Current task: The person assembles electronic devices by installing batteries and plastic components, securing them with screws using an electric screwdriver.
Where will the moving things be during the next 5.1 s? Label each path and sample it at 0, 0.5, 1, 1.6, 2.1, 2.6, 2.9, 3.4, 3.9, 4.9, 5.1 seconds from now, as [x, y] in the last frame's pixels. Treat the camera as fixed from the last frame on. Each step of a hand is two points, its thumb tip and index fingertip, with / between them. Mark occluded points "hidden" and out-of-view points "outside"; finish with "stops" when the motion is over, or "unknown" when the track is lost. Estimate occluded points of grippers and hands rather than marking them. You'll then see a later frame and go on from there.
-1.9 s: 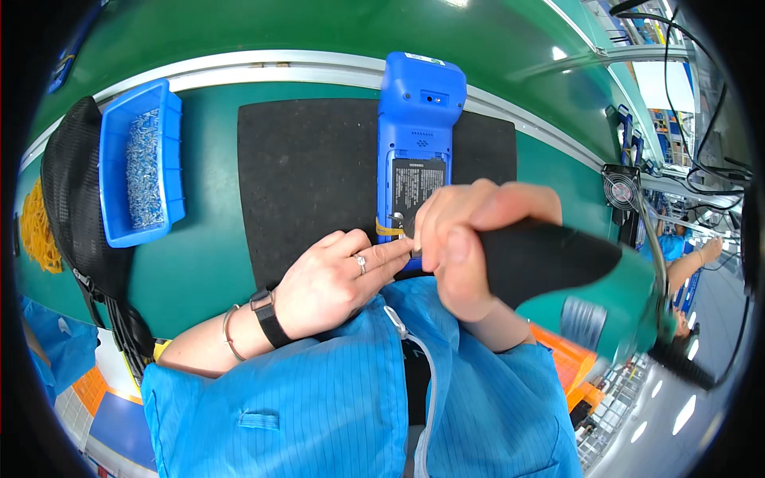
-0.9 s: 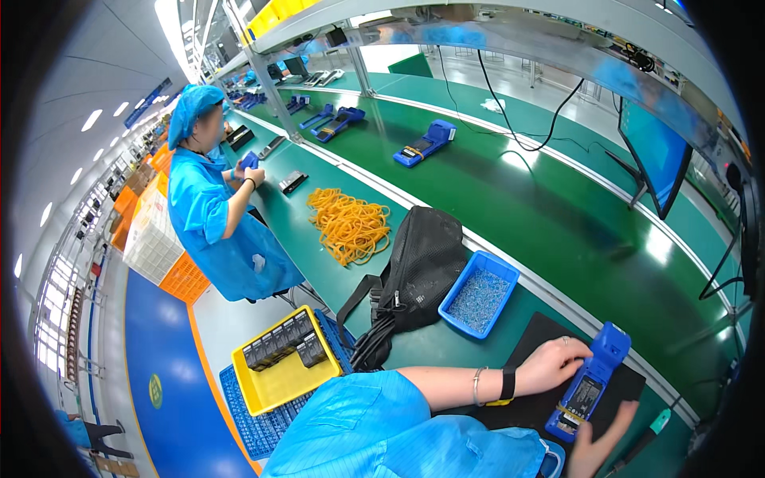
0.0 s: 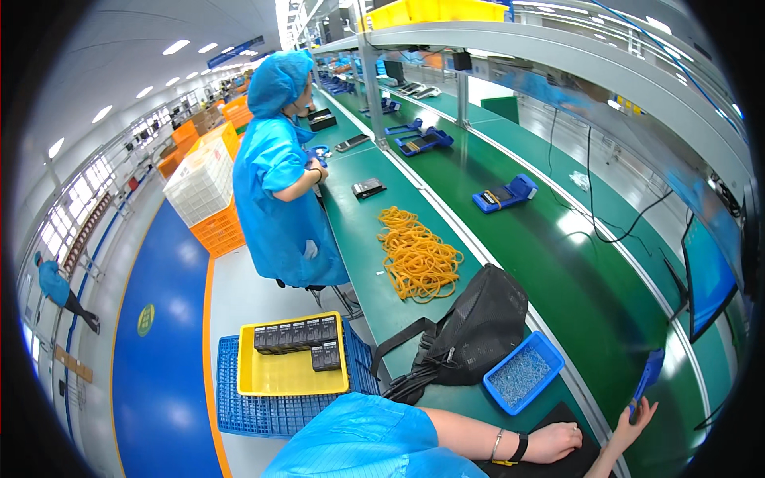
blue handheld terminal with rubber band: [646, 382] [625, 343] stops
right hand: [628, 409]/[649, 399] [586, 413]/[596, 400] [574, 425]/[572, 417] [570, 427]/[570, 419] [572, 423]/[570, 417] stops

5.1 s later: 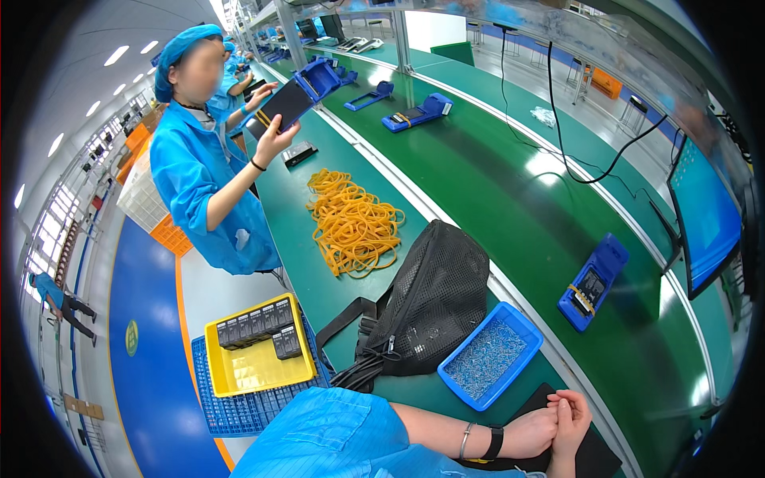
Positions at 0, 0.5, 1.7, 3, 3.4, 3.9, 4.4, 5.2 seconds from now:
blue handheld terminal with rubber band: [293, 99] [293, 99] [293, 99] outside [597, 477] [574, 463] [580, 467] [583, 460]
left hand: [552, 438]/[559, 433] [553, 438]/[558, 434] [564, 428]/[571, 428] [553, 414]/[562, 417] [554, 420]/[566, 421] outside/[556, 462] outside outside
right hand: [563, 399]/[560, 393] [563, 400]/[560, 394] [484, 374]/[559, 270] [631, 463]/[637, 449] [612, 452]/[627, 441] outside unknown

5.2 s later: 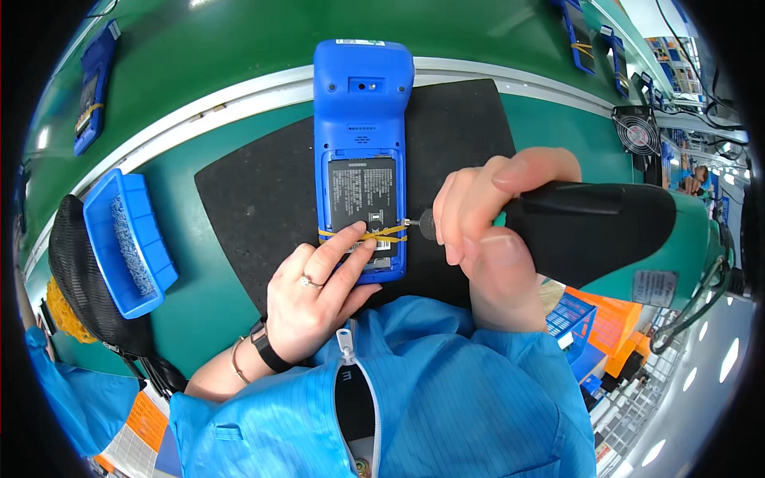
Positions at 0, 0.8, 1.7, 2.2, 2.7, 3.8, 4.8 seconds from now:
green and black electric screwdriver: [592, 233] [570, 258] [577, 306] [557, 347] [583, 318] [468, 227] [537, 372]
blue handheld terminal with rubber band: [362, 164] [363, 161] [361, 166] [360, 169] [355, 171] [316, 177] [353, 172]
right hand: [487, 250]/[501, 151] [434, 229]/[477, 205] [468, 303]/[519, 265] [427, 322]/[460, 326] [499, 303]/[544, 271] [344, 185]/[355, 117] [379, 283]/[417, 208]

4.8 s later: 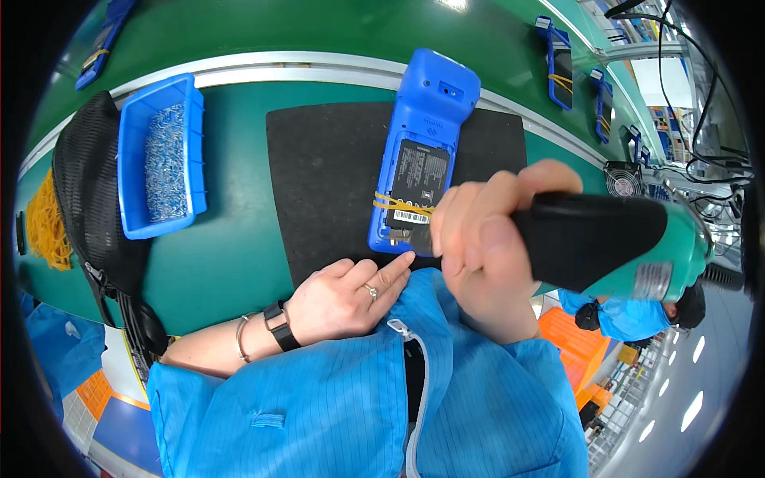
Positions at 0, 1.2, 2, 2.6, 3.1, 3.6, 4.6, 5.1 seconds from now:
green and black electric screwdriver: [592, 243] [527, 282] [543, 283] [557, 188] [572, 210] stops
blue handheld terminal with rubber band: [423, 153] [423, 150] [422, 149] [425, 155] [425, 155] [383, 167] [150, 31] hidden
left hand: [377, 290]/[395, 275] [373, 291]/[396, 272] [377, 285]/[393, 271] [345, 232]/[369, 211] [353, 265]/[373, 212] [366, 163]/[333, 96] [367, 137]/[351, 95] [375, 147]/[367, 103]
right hand: [485, 208]/[519, 165] [402, 250]/[429, 229] [438, 264]/[470, 224] [522, 205]/[564, 187] [492, 211]/[514, 190] [452, 217]/[480, 175] [450, 69]/[427, 55] outside

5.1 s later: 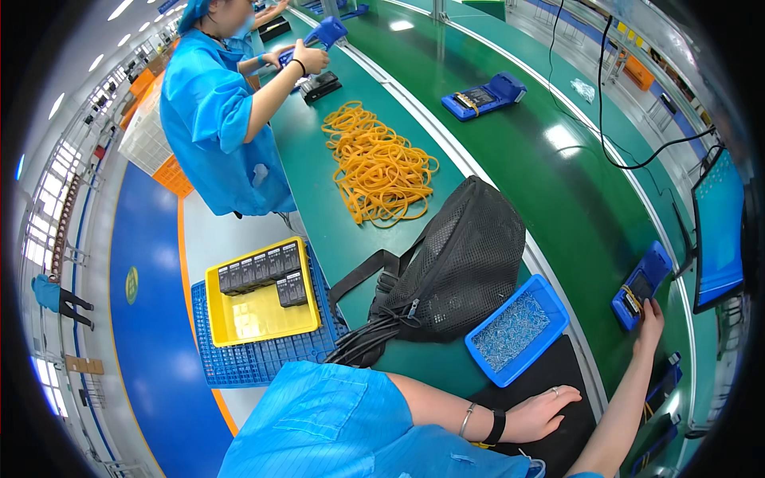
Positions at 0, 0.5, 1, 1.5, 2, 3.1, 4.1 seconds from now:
blue handheld terminal with rubber band: [642, 286] [619, 245] stops
blue handheld terminal with rubber band: [663, 385] [665, 373] [659, 386] [577, 424] [570, 419] stops
left hand: [559, 418]/[578, 397] [557, 417]/[577, 398] [557, 419]/[578, 401] [561, 418]/[579, 395] [554, 425]/[574, 412] [550, 428]/[568, 419] [510, 462]/[557, 442]
right hand: [650, 302]/[650, 296] [650, 368]/[671, 372] [658, 387]/[666, 383] [587, 439]/[576, 408] [602, 473]/outside outside outside

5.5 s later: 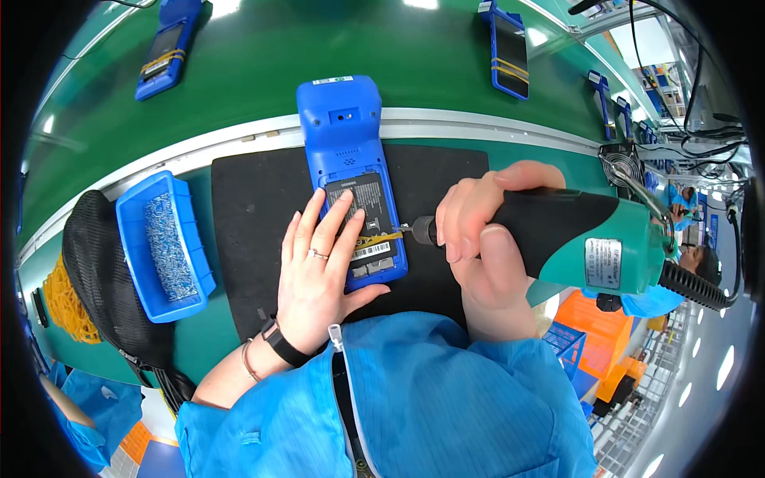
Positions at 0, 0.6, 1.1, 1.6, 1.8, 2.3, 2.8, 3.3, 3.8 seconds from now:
green and black electric screwdriver: [556, 237] [530, 230] [569, 246] [551, 291] [549, 288] [530, 297] [562, 298] [554, 310] [496, 329]
blue handheld terminal with rubber band: [351, 183] [352, 184] [355, 189] [359, 193] [361, 194] [357, 193] [355, 196] [347, 205] [345, 246]
right hand: [488, 231]/[501, 159] [427, 209]/[456, 181] [491, 220]/[517, 184] [491, 285]/[513, 233] [482, 277]/[503, 232] [440, 276]/[462, 260] [495, 286]/[520, 251] [482, 302]/[502, 242] [423, 318]/[450, 267]

